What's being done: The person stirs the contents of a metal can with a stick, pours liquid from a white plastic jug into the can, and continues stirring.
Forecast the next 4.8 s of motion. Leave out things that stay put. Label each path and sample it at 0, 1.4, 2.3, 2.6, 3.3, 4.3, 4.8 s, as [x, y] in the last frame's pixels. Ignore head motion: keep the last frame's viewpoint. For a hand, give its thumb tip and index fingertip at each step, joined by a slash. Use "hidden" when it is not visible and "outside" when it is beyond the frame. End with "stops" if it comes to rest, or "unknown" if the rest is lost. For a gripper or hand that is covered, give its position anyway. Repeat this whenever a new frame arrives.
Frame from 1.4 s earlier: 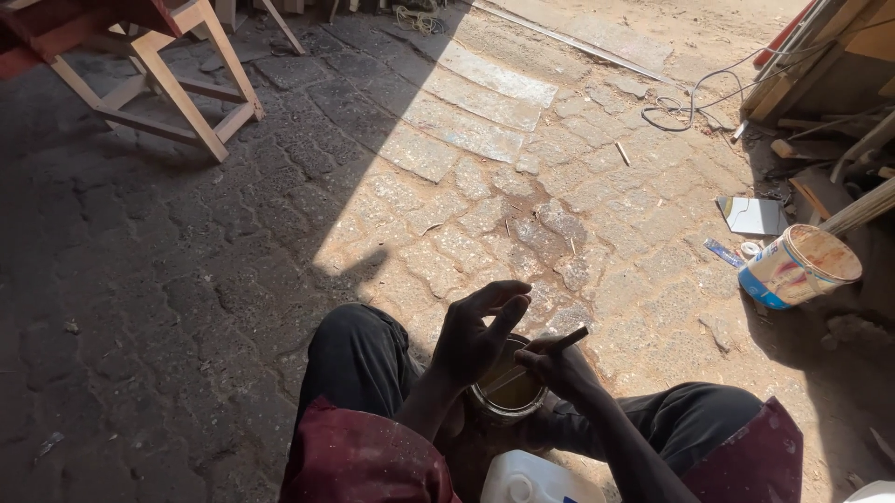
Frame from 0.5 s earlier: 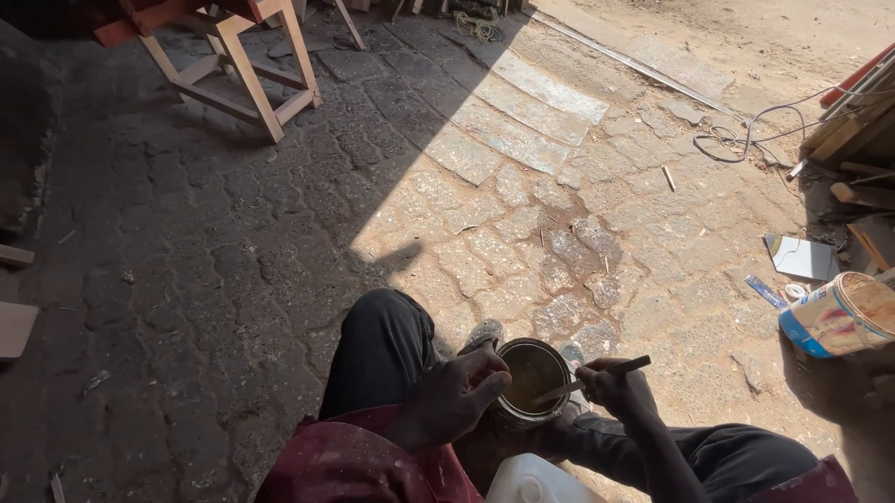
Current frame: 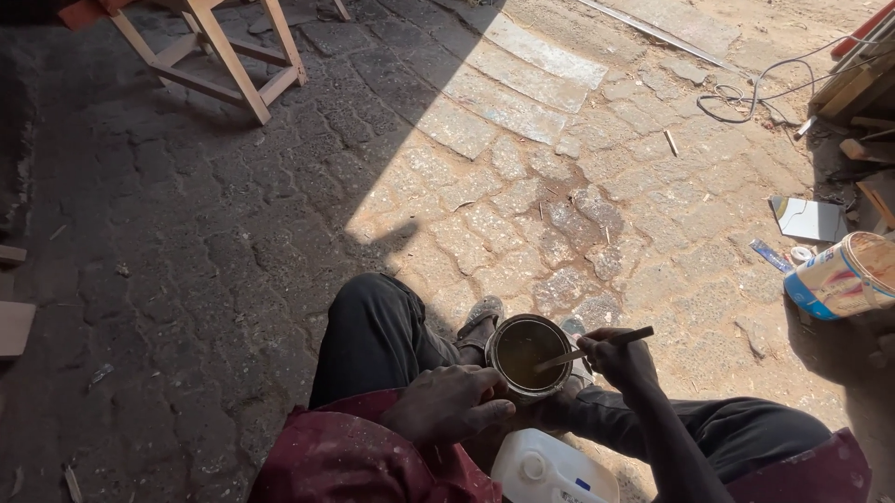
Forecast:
wooden stirring stick: [593, 349] [592, 346] [582, 349] [573, 352] [571, 354] [599, 343] [573, 355]
right hand: [579, 338]/[574, 351] [577, 344]/[573, 345] [562, 346]/[558, 342] [553, 355]/[546, 348] [556, 359]/[544, 351] [589, 347]/[577, 333] [557, 359]/[545, 353]

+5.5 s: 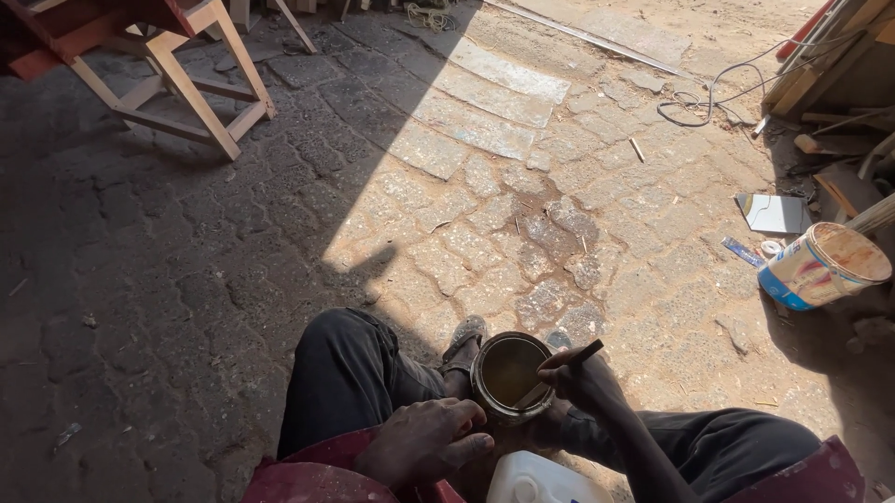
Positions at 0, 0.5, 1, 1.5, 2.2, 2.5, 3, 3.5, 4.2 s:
wooden stirring stick: [559, 374] [580, 363] [558, 370] [564, 372] [552, 368] [562, 366] [554, 372] [570, 362] [571, 363]
right hand: [542, 373]/[538, 373] [568, 361]/[560, 354] [546, 375]/[531, 368] [549, 374]/[540, 368] [535, 374]/[523, 366] [545, 376]/[533, 369] [536, 374]/[532, 369] [556, 363]/[548, 356] [555, 367]/[545, 363]

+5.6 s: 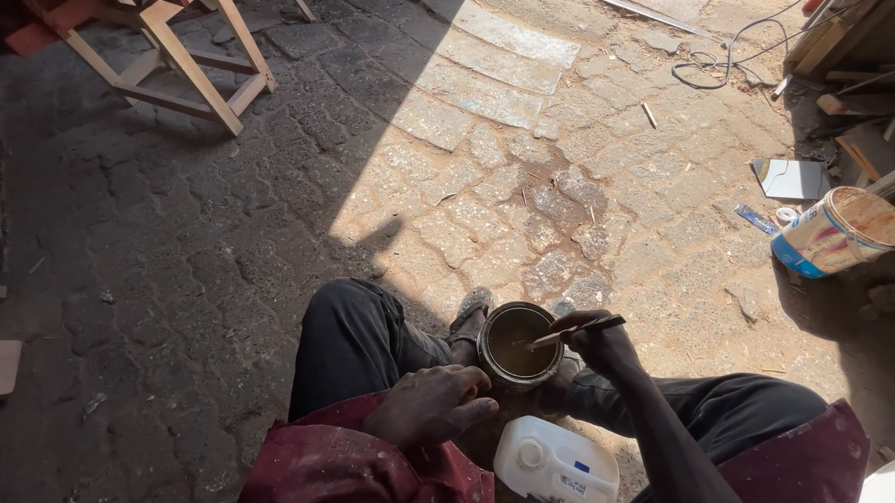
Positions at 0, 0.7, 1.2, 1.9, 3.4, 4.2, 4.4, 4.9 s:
wooden stirring stick: [575, 333] [574, 326] [556, 334] [571, 333] [569, 332] [582, 325] [566, 329] [567, 336]
right hand: [560, 338]/[548, 331] [566, 328]/[550, 318] [542, 341]/[529, 335] [559, 335]/[548, 333] [556, 336]/[541, 327] [573, 317]/[565, 311] [553, 328]/[544, 319] [553, 338]/[541, 332]

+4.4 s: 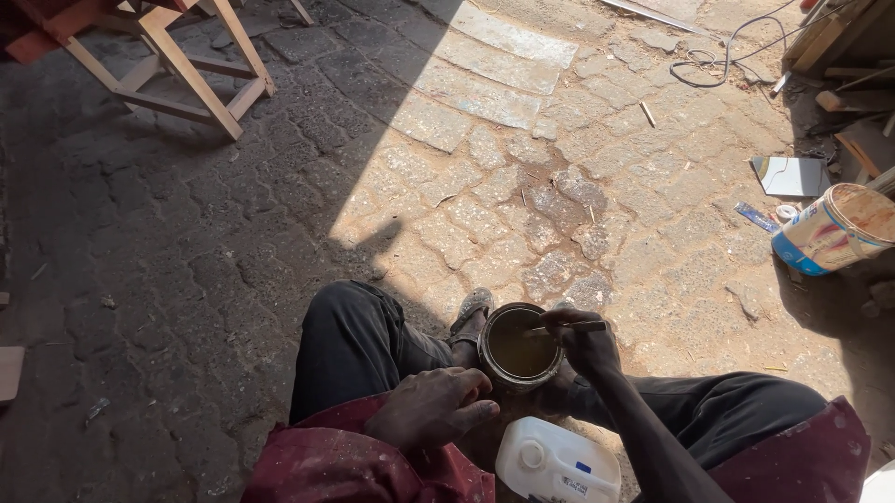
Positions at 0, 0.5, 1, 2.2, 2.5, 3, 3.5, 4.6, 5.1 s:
wooden stirring stick: [565, 330] [566, 336] [558, 337] [546, 338] [573, 333] [550, 340] [557, 331] [573, 327] [564, 338]
right hand: [552, 329]/[543, 320] [552, 339]/[540, 333] [545, 339]/[537, 337] [531, 341]/[519, 336] [564, 335]/[549, 327] [539, 346]/[523, 342] [544, 338]/[530, 331] [558, 331]/[549, 323] [551, 344]/[538, 337]

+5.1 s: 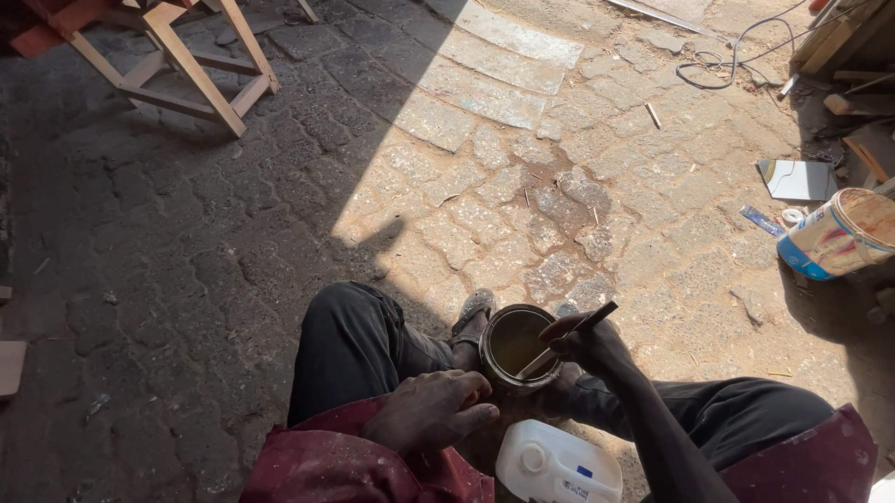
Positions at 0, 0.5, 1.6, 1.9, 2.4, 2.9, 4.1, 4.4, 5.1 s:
wooden stirring stick: [566, 341] [552, 343] [570, 331] [562, 342] [556, 337] [575, 329] [558, 341] [583, 329] [584, 326]
right hand: [553, 347]/[540, 339] [542, 348]/[527, 344] [551, 337]/[542, 330] [550, 350]/[534, 343] [544, 344]/[528, 338] [556, 333]/[547, 326] [546, 351]/[533, 345] [568, 333]/[558, 327] [570, 330]/[560, 322]

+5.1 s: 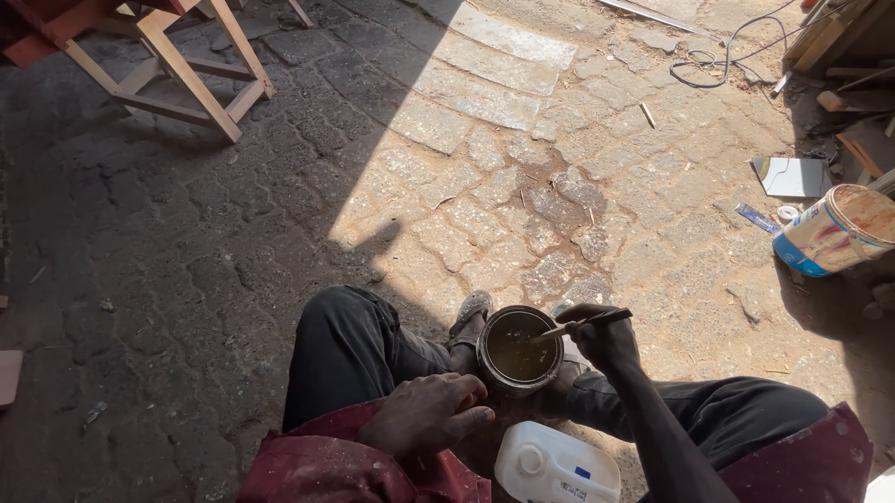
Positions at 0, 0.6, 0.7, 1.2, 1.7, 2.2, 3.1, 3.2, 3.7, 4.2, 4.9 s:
wooden stirring stick: [579, 327] [574, 334] [580, 328] [567, 337] [556, 341] [583, 325] [564, 333] [556, 339] [560, 334] [555, 337] [571, 338]
right hand: [565, 330]/[555, 323] [561, 337]/[550, 327] [565, 331]/[554, 322] [558, 345]/[543, 338] [543, 347]/[533, 345] [579, 331]/[561, 325] [545, 339]/[537, 338] [544, 345]/[535, 343] [548, 343]/[537, 338] [545, 347]/[535, 346] [563, 345]/[553, 344]

